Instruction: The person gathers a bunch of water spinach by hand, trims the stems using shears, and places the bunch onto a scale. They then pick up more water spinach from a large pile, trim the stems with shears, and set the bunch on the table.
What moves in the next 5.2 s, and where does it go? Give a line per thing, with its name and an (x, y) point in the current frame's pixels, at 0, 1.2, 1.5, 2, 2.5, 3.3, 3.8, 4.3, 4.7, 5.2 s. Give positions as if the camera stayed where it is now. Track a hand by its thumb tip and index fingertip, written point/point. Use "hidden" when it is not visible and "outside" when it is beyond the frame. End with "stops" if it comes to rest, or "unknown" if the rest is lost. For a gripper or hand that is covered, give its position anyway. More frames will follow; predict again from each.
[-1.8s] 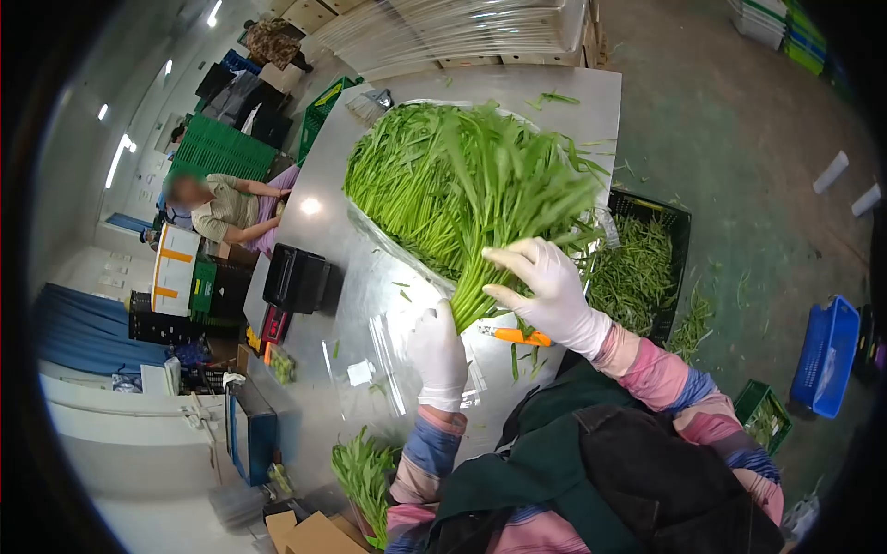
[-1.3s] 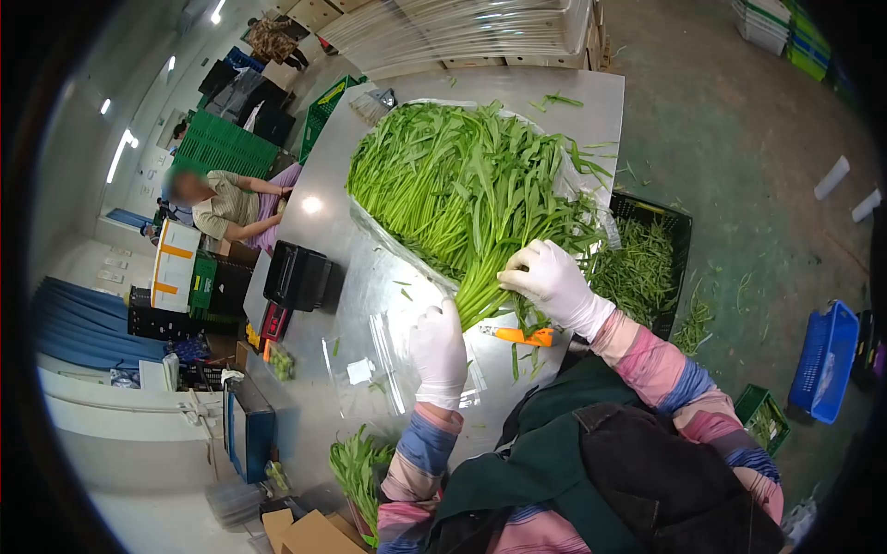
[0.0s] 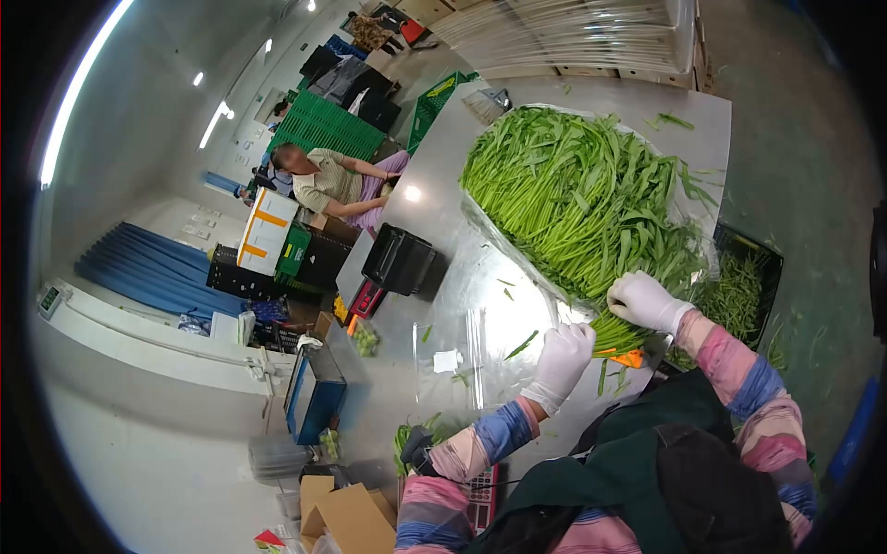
right hand: (613, 312)/(615, 307) (586, 322)/(587, 309) (592, 328)/(591, 322) (667, 216)/(642, 214) (592, 327)/(596, 319) (593, 301)/(600, 298) (620, 306)/(633, 308) (616, 303)/(627, 299) (603, 308)/(607, 311) (622, 271)/(619, 277)

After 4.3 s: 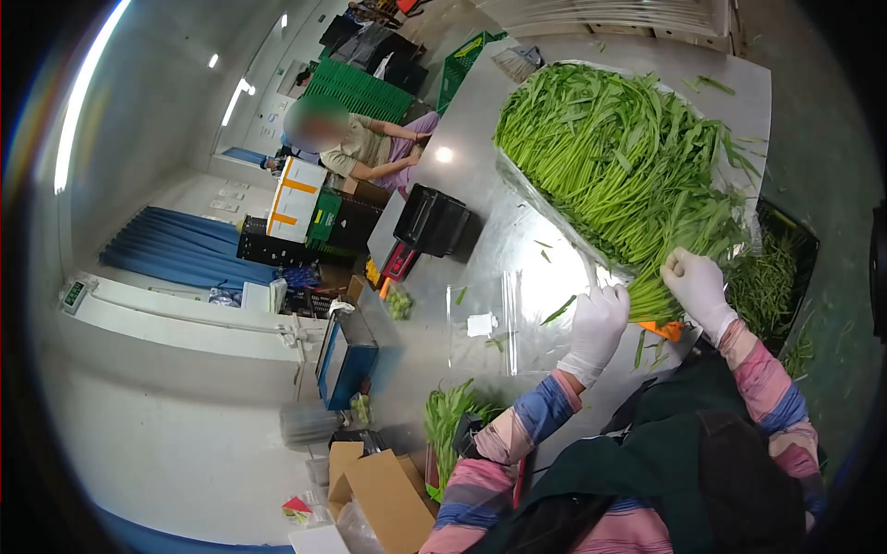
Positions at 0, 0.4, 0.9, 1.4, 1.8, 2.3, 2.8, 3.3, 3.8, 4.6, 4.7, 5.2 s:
bunch of water spinach: (675, 259) (677, 257) (691, 259) (692, 259) (693, 256) (687, 264) (688, 260) (614, 205) (608, 255) (647, 222) (639, 259) (599, 301)
left hand: (608, 304)/(610, 288) (609, 303)/(610, 294) (615, 311)/(618, 297) (605, 307)/(609, 296) (608, 309)/(612, 297) (603, 312)/(607, 301) (600, 312)/(605, 303) (603, 302)/(606, 292) (634, 331)/(639, 322) (617, 332)/(617, 310) (584, 317)/(594, 299) (513, 313)/(539, 284)
right hand: (660, 272)/(671, 268) (647, 276)/(651, 280) (670, 238)/(667, 244) (675, 277)/(681, 284) (673, 273)/(684, 279) (713, 219)/(714, 223) (685, 275)/(690, 275) (758, 207)/(773, 188) (638, 320)/(638, 288) (645, 327)/(647, 314) (661, 318)/(659, 307) (675, 318)/(663, 301)

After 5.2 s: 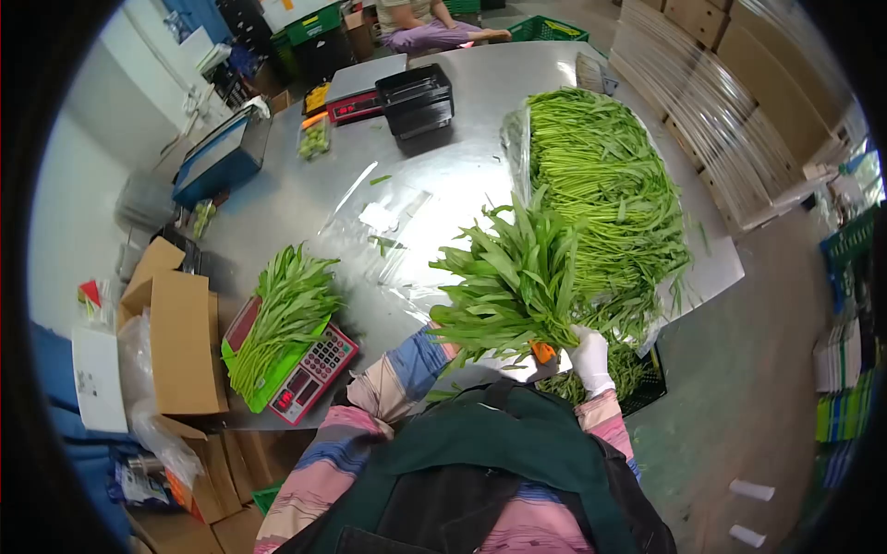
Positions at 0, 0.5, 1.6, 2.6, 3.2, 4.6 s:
bunch of water spinach: (516, 284) (515, 283) (499, 277) (654, 258) (634, 276) (603, 282)
left hand: (490, 235)/(523, 232) (463, 205)/(509, 202) (538, 299)/(555, 289) (535, 379)/(529, 378) (576, 291)/(579, 284) (576, 330)/(585, 328)
right hand: (565, 346)/(566, 326) (566, 349)/(568, 331) (572, 335)/(568, 327) (592, 316)/(593, 312) (569, 330)/(570, 320) (553, 355)/(546, 342)

